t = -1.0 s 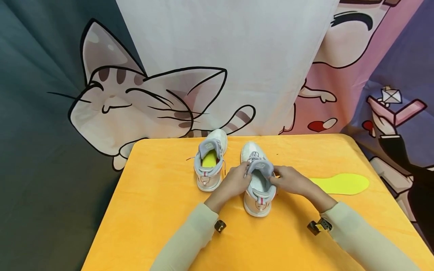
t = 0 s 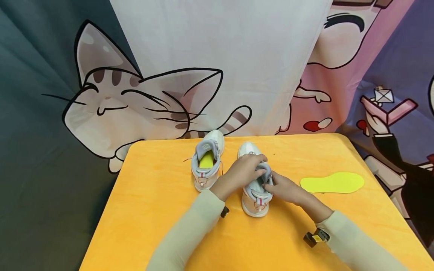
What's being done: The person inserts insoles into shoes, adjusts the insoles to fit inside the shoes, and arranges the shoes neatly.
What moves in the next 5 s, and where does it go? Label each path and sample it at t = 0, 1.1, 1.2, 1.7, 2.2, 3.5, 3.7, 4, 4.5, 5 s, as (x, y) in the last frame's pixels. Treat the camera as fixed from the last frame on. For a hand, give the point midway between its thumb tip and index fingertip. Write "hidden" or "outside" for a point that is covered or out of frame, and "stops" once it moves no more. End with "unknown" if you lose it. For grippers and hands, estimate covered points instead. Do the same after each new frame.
left hand: (267, 166) (258, 156) (257, 156) (260, 158) (261, 161) (247, 170) (244, 176) (240, 183) (234, 191) (232, 193)
right hand: (262, 177) (265, 183) (265, 184) (266, 183) (266, 180) (301, 170) (307, 173) (320, 177) (336, 178) (330, 182)

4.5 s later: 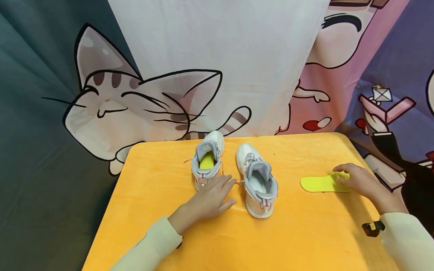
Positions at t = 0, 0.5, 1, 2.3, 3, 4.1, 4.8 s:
yellow insole: (330, 183) (329, 182) (328, 182) (311, 158) (272, 168) (256, 155) (255, 159)
left hand: (235, 192) (233, 193) (232, 191) (242, 169) (260, 165) (242, 167) (246, 171)
right hand: (336, 177) (331, 181) (329, 180) (317, 156) (273, 162) (285, 134) (271, 152)

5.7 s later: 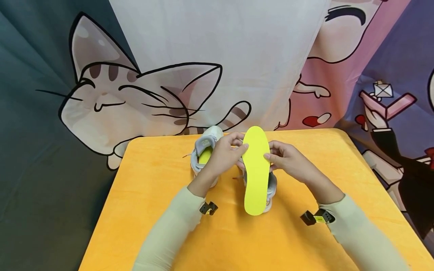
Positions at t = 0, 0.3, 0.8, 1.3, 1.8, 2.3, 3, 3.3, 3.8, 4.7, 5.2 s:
white and peach sneaker: (270, 185) (270, 185) (270, 185) (270, 185) (270, 185) (270, 185) (257, 180) (259, 179) (261, 179) (267, 175) (266, 176)
yellow insole: (256, 169) (259, 166) (257, 155) (257, 151) (268, 153) (272, 157) (279, 161) (286, 165) (290, 166) (296, 158) (281, 166)
left hand: (249, 142) (246, 142) (245, 142) (244, 140) (234, 142) (239, 150) (256, 159) (261, 163) (260, 161) (257, 158) (255, 160)
right hand: (263, 155) (257, 149) (251, 154) (258, 151) (268, 153) (276, 157) (285, 163) (291, 166) (294, 166) (303, 159) (292, 169)

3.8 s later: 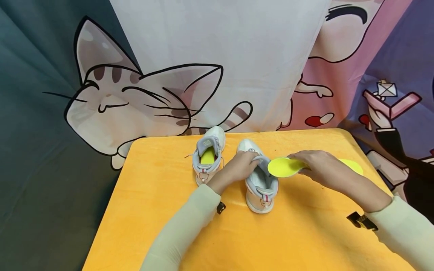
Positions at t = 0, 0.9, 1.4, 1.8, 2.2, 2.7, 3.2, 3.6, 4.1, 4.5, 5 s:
yellow insole: (292, 166) (297, 158) (282, 166) (273, 168) (266, 168) (266, 169) (271, 167) (276, 168) (276, 168) (274, 167) (272, 167)
right hand: (295, 167) (304, 159) (293, 169) (282, 168) (273, 169) (269, 168) (274, 170) (290, 173) (289, 174) (288, 170) (284, 172)

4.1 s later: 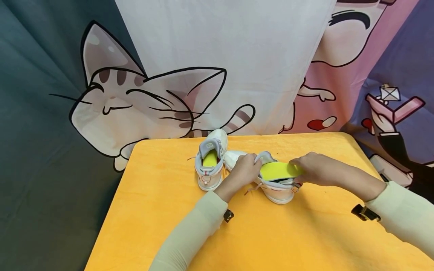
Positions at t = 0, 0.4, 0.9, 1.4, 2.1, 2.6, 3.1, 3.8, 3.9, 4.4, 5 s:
yellow insole: (279, 171) (277, 170) (275, 170) (271, 171) (269, 171) (268, 172) (274, 173) (271, 173) (270, 173) (265, 171) (263, 170)
right hand: (292, 178) (291, 173) (287, 175) (283, 178) (277, 177) (275, 177) (285, 179) (284, 182) (282, 182) (268, 178) (265, 180)

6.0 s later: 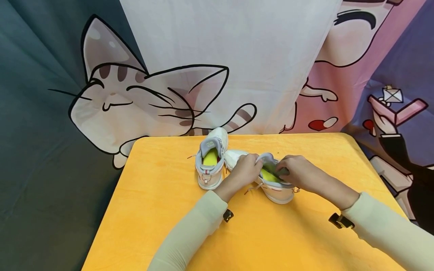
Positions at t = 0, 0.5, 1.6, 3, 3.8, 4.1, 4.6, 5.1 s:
white and peach sneaker: (267, 179) (267, 180) (268, 178) (259, 177) stops
yellow insole: (269, 175) (269, 176) (269, 176) (260, 175) stops
left hand: (261, 165) (262, 165) (260, 170) (254, 158) stops
right hand: (279, 177) (283, 171) (276, 166) (272, 174) (265, 198) (262, 196) (261, 196) (267, 196)

